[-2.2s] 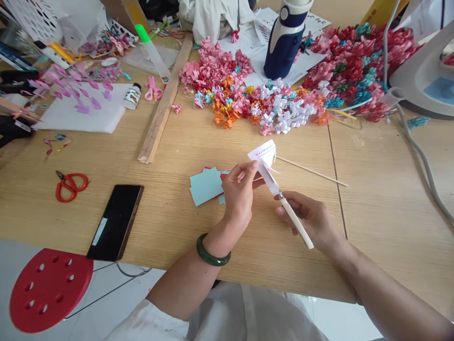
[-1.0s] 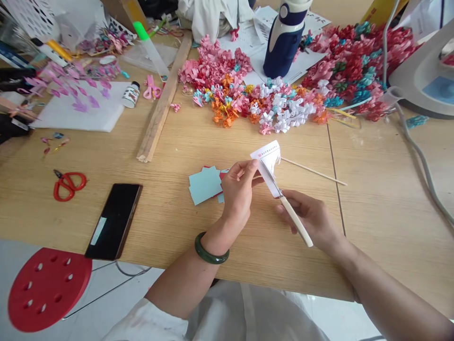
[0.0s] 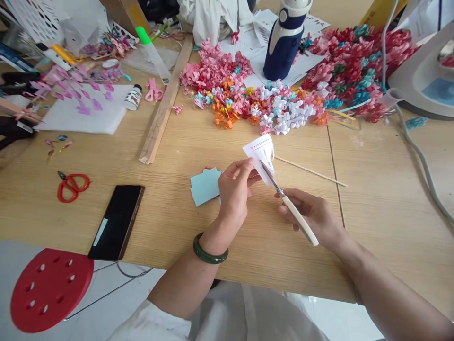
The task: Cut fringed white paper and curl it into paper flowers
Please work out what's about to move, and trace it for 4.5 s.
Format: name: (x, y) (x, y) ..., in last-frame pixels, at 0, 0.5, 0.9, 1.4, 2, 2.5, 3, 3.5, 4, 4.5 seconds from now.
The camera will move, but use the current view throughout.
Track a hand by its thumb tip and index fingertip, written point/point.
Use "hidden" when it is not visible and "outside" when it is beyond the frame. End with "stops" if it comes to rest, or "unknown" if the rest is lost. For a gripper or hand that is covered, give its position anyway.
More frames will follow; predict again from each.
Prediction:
white fringed paper: (261, 153) (248, 148) (250, 149) (250, 150) (258, 154) (260, 155) (264, 157) (263, 156) (268, 160) (271, 162)
left hand: (254, 157)/(255, 165) (242, 150)/(241, 157) (245, 152)/(244, 158) (245, 151)/(245, 159) (252, 155)/(253, 164) (254, 157)/(254, 166) (260, 160)/(258, 171) (252, 156)/(252, 163) (257, 158)/(256, 166) (260, 159)/(260, 168)
right hand: (274, 208)/(273, 200) (273, 213)/(270, 205) (273, 212)/(270, 205) (272, 213)/(272, 209) (272, 211)/(272, 206) stops

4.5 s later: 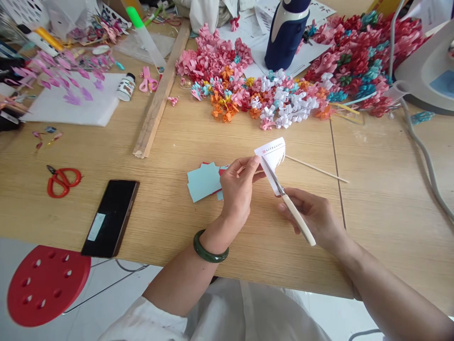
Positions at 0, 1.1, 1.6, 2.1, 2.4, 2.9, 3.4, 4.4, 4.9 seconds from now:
white fringed paper: (272, 156) (239, 140) (242, 141) (242, 141) (242, 141) (244, 142) (248, 145) (254, 148) (252, 146)
left hand: (261, 153)/(260, 163) (231, 137)/(230, 145) (234, 140)/(233, 147) (233, 139)/(232, 147) (233, 140)/(232, 146) (233, 139)/(234, 148) (237, 142)/(237, 149) (244, 144)/(245, 153) (242, 143)/(243, 151)
right hand: (275, 204)/(274, 200) (270, 214)/(272, 208) (269, 214)/(269, 207) (269, 214)/(269, 207) (269, 213)/(270, 208) (268, 213)/(269, 206) (270, 212)/(271, 208) stops

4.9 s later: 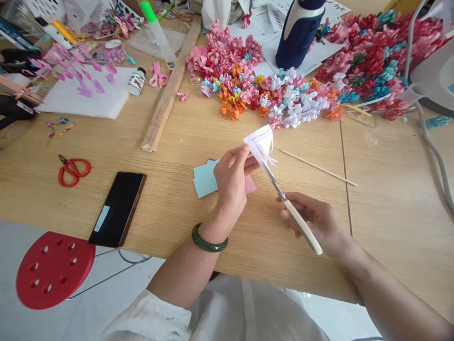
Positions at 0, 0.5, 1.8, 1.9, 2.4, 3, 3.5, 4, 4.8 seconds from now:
white fringed paper: (260, 144) (272, 150) (276, 154) (278, 153) (275, 154) (252, 157) (278, 193) (274, 226) (270, 224)
cream-handled scissors: (288, 204) (290, 203) (291, 201) (291, 200) (293, 202) (402, 190) (431, 211) (388, 176) (317, 141)
left hand: (251, 141)/(251, 149) (262, 148)/(262, 157) (267, 152)/(266, 163) (268, 153)/(266, 165) (260, 153)/(258, 159) (240, 149)/(238, 151) (274, 172)/(267, 176) (276, 206)/(269, 209) (266, 203)/(260, 207)
right hand: (276, 211)/(277, 208) (278, 207)/(277, 203) (279, 207)/(278, 201) (280, 206)/(278, 201) (279, 210)/(276, 204) (399, 205)/(405, 189) (425, 214)/(425, 220) (388, 187)/(391, 173) (325, 145)/(316, 137)

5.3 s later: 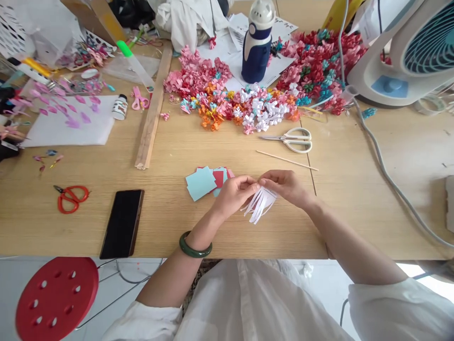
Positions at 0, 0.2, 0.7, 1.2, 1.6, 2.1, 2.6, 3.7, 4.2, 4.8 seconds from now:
white fringed paper: (260, 202) (269, 192) (272, 182) (269, 174) (266, 165) (258, 176) (253, 181) (255, 193) (256, 195) (256, 173)
thin wooden skewer: (287, 160) (287, 160) (287, 160) (287, 160) (287, 160) (287, 160) (287, 160) (266, 182) (268, 177) (271, 172)
stack of blue, red and pink paper squares: (208, 182) (208, 182) (212, 177) (201, 164) stops
left hand: (264, 186)/(259, 190) (255, 182)/(255, 184) (235, 182)/(228, 164) (239, 171)/(240, 160) (263, 166)/(257, 155) (254, 170)/(254, 156) (263, 173)/(255, 156) (270, 180)/(267, 181) (267, 181)/(266, 181) (266, 175)/(256, 156)
right hand: (260, 180)/(259, 185) (268, 172)/(271, 178) (278, 163)/(278, 168) (281, 160)/(283, 166) (279, 163)/(275, 167) (267, 174)/(269, 179) (272, 170)/(271, 174) (266, 180)/(263, 174) (268, 180)/(264, 179) (272, 175)/(269, 175)

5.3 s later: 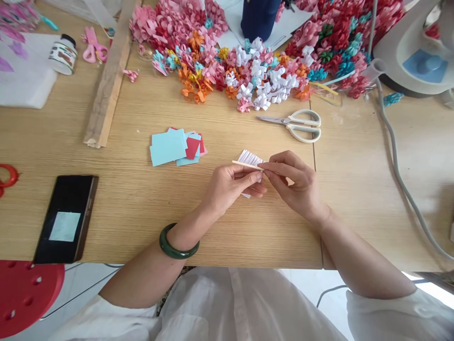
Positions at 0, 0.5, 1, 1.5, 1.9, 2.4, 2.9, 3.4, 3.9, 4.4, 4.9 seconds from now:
right hand: (268, 173)/(257, 168) (270, 172)/(257, 166) (271, 173)/(255, 171) (268, 173)/(256, 166) (271, 173)/(256, 170) (269, 173)/(257, 173) (269, 173)/(257, 173) (265, 174)/(258, 173) (267, 173)/(263, 176) stops

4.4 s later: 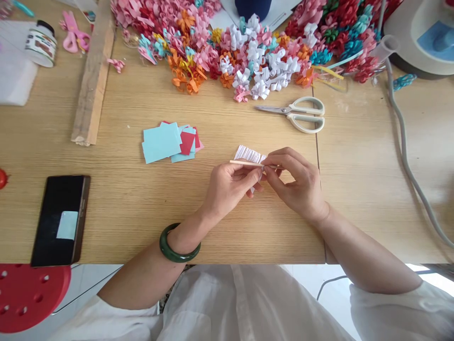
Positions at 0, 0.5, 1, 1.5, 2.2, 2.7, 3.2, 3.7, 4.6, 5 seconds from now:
left hand: (265, 169)/(266, 172) (265, 166)/(265, 170) (260, 159)/(260, 166) (259, 158)/(261, 165) (261, 161)/(260, 164) (263, 166)/(261, 169) (266, 171)/(262, 171) (266, 170)/(264, 171) (262, 165)/(263, 172) (259, 159)/(261, 164)

